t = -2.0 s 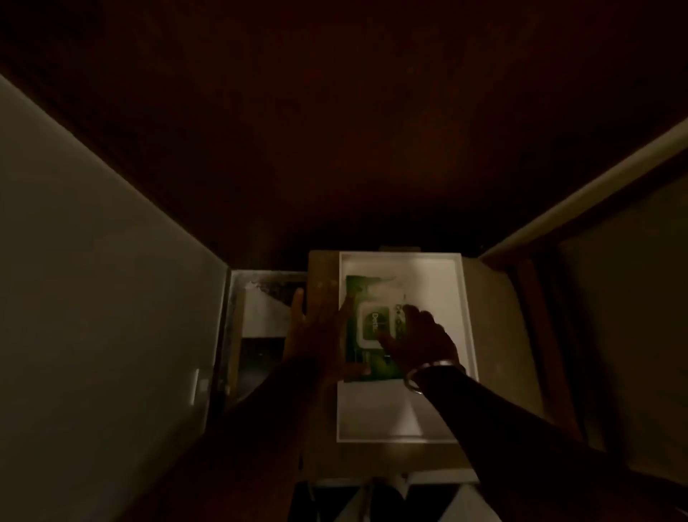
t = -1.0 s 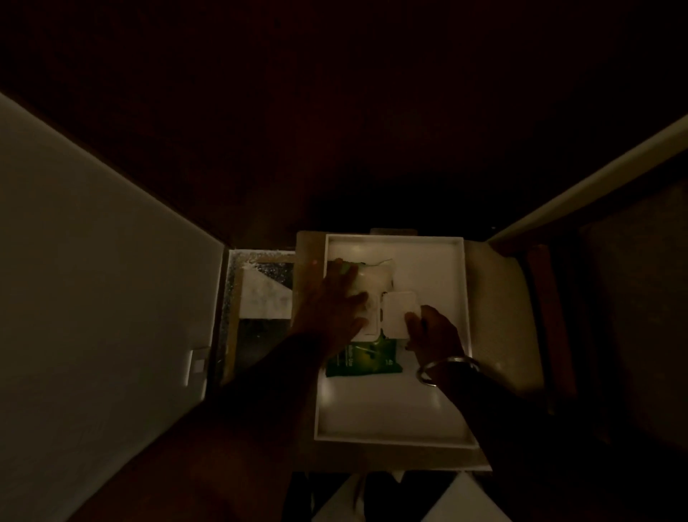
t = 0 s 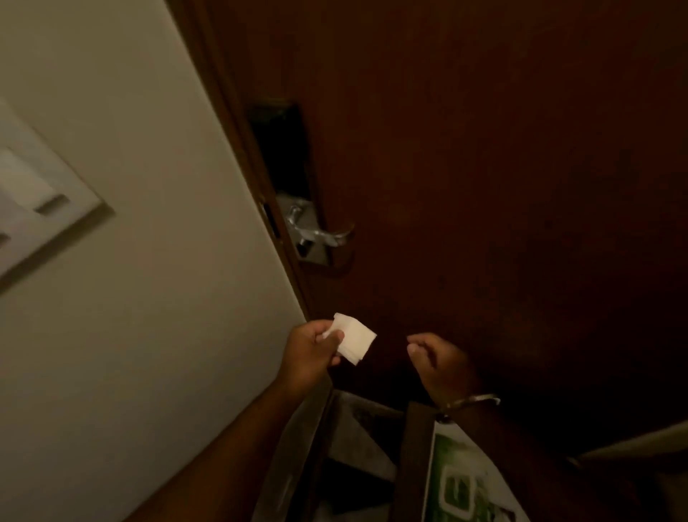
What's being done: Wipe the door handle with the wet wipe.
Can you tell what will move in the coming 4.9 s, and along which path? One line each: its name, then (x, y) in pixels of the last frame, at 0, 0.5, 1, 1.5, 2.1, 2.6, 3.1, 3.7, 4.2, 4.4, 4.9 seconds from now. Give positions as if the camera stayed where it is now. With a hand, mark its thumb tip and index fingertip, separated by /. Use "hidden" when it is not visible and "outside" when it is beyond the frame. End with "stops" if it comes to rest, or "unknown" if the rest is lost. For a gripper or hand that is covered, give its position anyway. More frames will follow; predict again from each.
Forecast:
white wet wipe: (350, 338) (295, 228) (294, 227) (335, 240) (298, 225) (313, 228) (300, 219) (313, 234) (332, 237) (313, 234) (308, 232)
left hand: (339, 333)/(342, 327) (291, 218)/(276, 211) (290, 230)/(286, 205) (325, 246)/(331, 229) (297, 222)/(298, 219) (296, 247)/(307, 210) (289, 234)/(307, 210) (301, 253)/(308, 233) (318, 248)/(322, 234) (299, 246)/(300, 236) (297, 251)/(300, 234)
right hand: (411, 346)/(406, 339) (369, 87)/(344, 9) (355, 98)/outside (354, 99)/outside (353, 99)/outside (351, 99)/outside (350, 97)/outside (350, 93)/outside (358, 89)/outside (358, 88)/outside (354, 93)/outside

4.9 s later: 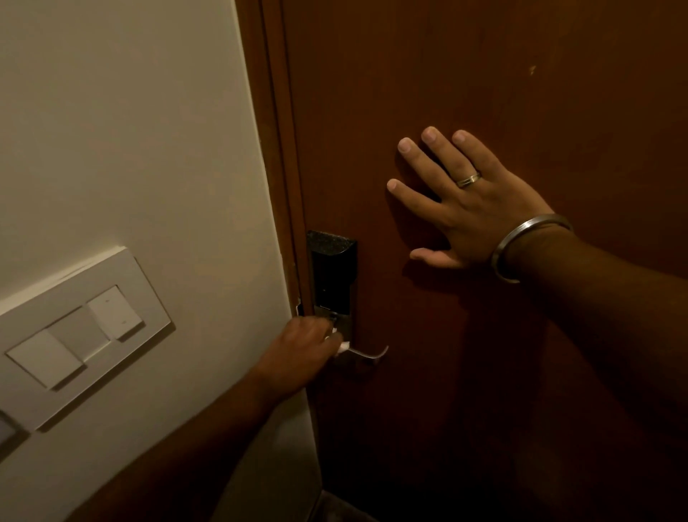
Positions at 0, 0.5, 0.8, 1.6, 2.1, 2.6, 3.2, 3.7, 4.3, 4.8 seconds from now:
white wet wipe: (341, 344) (389, 360) (330, 331) (340, 340) (327, 335) (333, 327) (387, 356) (332, 331) (337, 336) (399, 357)
left hand: (327, 362)/(333, 346) (376, 381)/(381, 353) (320, 344)/(330, 319) (331, 348)/(335, 315) (320, 336)/(330, 326) (327, 348)/(341, 330) (369, 376)/(384, 357) (327, 333)/(341, 323) (329, 337)/(342, 320) (387, 364)/(395, 350)

